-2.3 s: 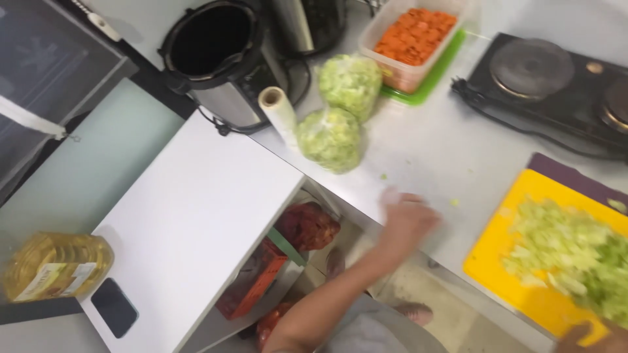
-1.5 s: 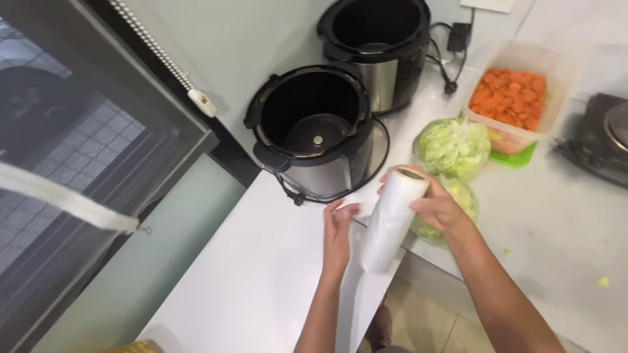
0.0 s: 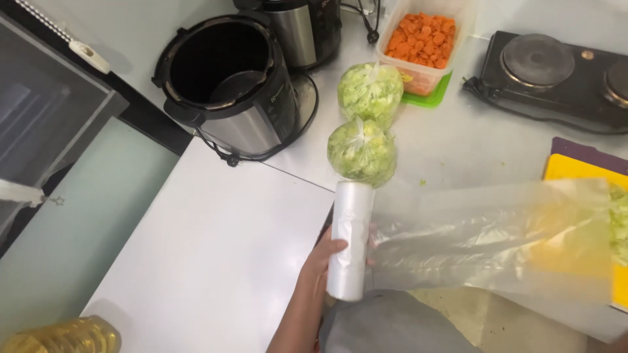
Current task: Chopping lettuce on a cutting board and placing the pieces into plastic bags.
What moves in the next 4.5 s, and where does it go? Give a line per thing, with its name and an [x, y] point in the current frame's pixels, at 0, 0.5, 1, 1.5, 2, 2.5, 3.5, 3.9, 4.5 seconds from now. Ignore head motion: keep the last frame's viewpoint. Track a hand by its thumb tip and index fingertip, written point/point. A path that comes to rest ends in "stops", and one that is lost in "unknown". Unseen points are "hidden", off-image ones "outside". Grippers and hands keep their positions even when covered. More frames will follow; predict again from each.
roll of plastic bags: [350, 240] [330, 234] [260, 178] [305, 130] stops
clear plastic bag: [491, 240] [397, 245] [422, 235] [432, 243] [572, 279] outside outside outside [577, 320]
left hand: [345, 240]/[363, 212] [326, 243]/[344, 205] [280, 190]/[246, 171] [329, 141]/[284, 128] [433, 256]/[418, 230] outside outside outside [576, 288]/[582, 263]

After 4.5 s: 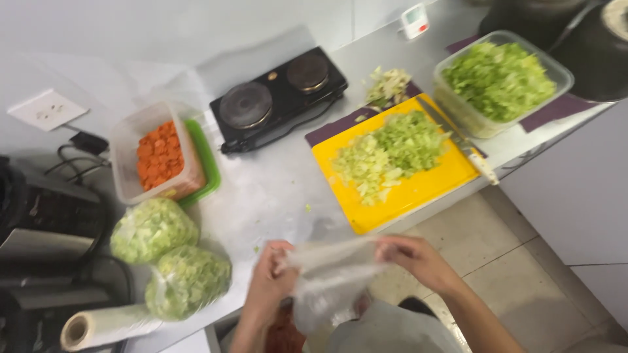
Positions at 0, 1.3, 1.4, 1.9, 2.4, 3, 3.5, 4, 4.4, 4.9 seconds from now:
clear plastic bag: [332, 279] [269, 169] [267, 169] [258, 183] [255, 173] [243, 168] [248, 174] [248, 172] [253, 173] [259, 175]
handful of pale chopped lettuce: [363, 162] [358, 167] [366, 158] [317, 183] [282, 191] [250, 178] [246, 186] [251, 187] [252, 187] [257, 188]
left hand: [298, 272]/[294, 250] [274, 162]/[272, 167] [274, 159]/[272, 165] [269, 157]/[272, 161] [265, 169]/[267, 164] [199, 167]/[207, 165] [205, 167]/[215, 165] [214, 167]/[222, 164] [215, 171]/[222, 167] [223, 170]/[230, 169]
right hand: [389, 253]/[377, 246] [348, 157]/[349, 155] [354, 143]/[355, 144] [297, 154]/[293, 163] [271, 172]/[271, 176] [295, 181]/[292, 176] [298, 234]/[290, 228] [275, 175]/[268, 166] [306, 208]/[301, 204] [308, 179]/[304, 168]

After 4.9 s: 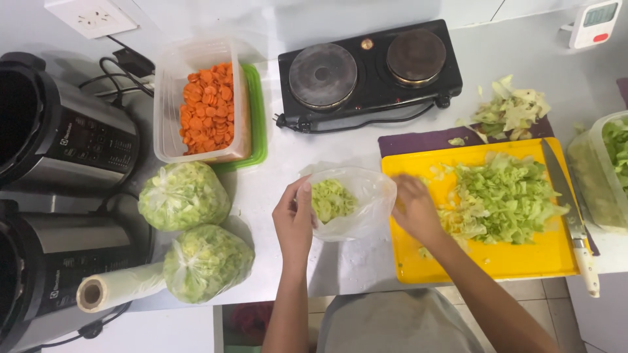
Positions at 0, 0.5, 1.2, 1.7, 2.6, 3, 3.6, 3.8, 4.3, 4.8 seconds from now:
clear plastic bag: [348, 201] [356, 204] [369, 198] [379, 193] [358, 203] [343, 197] [348, 198] [356, 198] [365, 195] [365, 199]
handful of pale chopped lettuce: [332, 199] [340, 203] [359, 196] [369, 197] hidden hidden hidden hidden hidden hidden
handful of chopped green lettuce: [503, 198] [503, 198] [503, 198] [502, 194] [388, 200] [360, 175] [340, 194] [346, 199] [353, 202] [357, 203]
left hand: [307, 184]/[313, 178] [328, 187]/[333, 181] [343, 185]/[347, 178] [354, 183]/[356, 178] [352, 176]/[353, 169] [350, 201]/[340, 177] [301, 189]/[310, 185] [315, 194]/[325, 193] [330, 197]/[338, 195] [346, 193]/[350, 192]
right hand: [393, 202]/[394, 188] [425, 211]/[422, 202] [475, 206]/[510, 166] [483, 199]/[500, 185] [388, 213]/[389, 197] [343, 176]/[343, 172] [442, 192]/[432, 190] [513, 174]/[505, 165] [443, 220]/[460, 185] [472, 202]/[479, 193]

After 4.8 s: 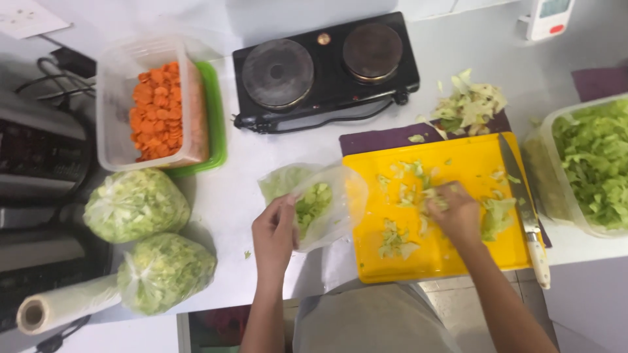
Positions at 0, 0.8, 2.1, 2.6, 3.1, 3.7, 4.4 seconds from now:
clear plastic bag: [314, 204] [301, 201] [320, 197] [319, 200] [316, 200] [319, 195] [308, 203]
white-handled kitchen knife: [526, 211] [526, 211] [521, 203] [498, 207] [514, 193] [512, 200] [512, 200]
left hand: [293, 200]/[300, 197] [273, 199]/[282, 183] [281, 195]/[291, 186] [278, 199]/[289, 188] [274, 201]/[285, 189] [287, 198]/[296, 185] [286, 197]/[297, 182]
right hand: [428, 199]/[434, 190] [316, 219]/[309, 200] [464, 187]/[488, 160] [501, 218]/[513, 201] [483, 209]/[499, 190] [421, 209]/[425, 207] [320, 210]/[317, 195]

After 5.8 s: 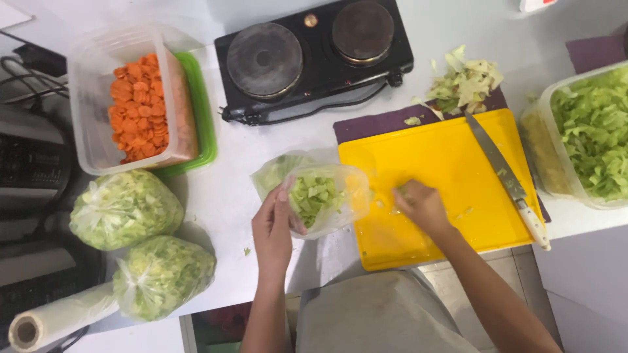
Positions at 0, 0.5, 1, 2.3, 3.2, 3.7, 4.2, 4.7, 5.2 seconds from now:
clear plastic bag: [314, 196] [316, 188] [313, 190] [313, 186] [313, 186] [307, 186] [316, 183] [321, 188] [316, 182]
left hand: [283, 195]/[292, 180] [296, 185]/[304, 168] [273, 192]/[274, 176] [287, 183]/[300, 174] [292, 194]/[286, 171] [294, 191]/[288, 170] [290, 194]/[281, 173] [311, 212]/[284, 191] [580, 146]/[602, 135]
right hand: [398, 200]/[394, 196] [322, 192]/[330, 198] [370, 189]/[359, 187] [424, 148]/[430, 171] [330, 170]/[329, 166] [318, 172]/[325, 168] [333, 179]/[337, 177] [475, 84]/[477, 85] outside

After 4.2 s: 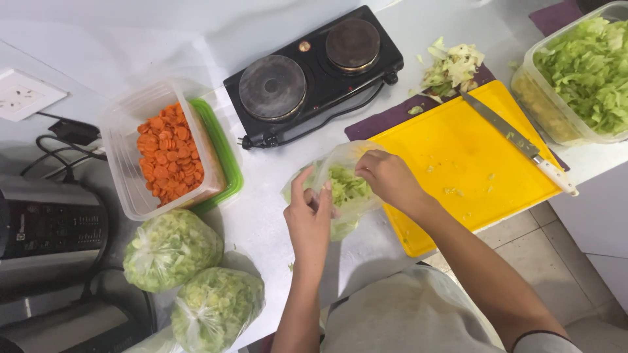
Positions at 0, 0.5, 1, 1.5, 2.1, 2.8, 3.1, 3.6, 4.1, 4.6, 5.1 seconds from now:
clear plastic bag: [339, 188] [348, 188] [341, 183] [341, 183] [341, 183] [341, 183] [341, 183] [342, 188] [341, 185] [343, 185] [335, 202]
large handful of lettuce leaves: hidden hidden outside outside outside outside outside outside outside [522, 87] [344, 151]
left hand: [328, 187]/[314, 171] [354, 193]/[327, 175] [580, 87]/[596, 72] outside/[599, 31] outside/[605, 20] [430, 108]/[415, 94] [375, 167]/[355, 150] [361, 178]/[350, 174] [348, 183]/[344, 170] [344, 174]/[339, 154] [318, 161]/[316, 139]
right hand: [360, 172]/[363, 170] [465, 65]/[468, 66] outside outside [593, 73]/[614, 34] outside outside outside outside unknown

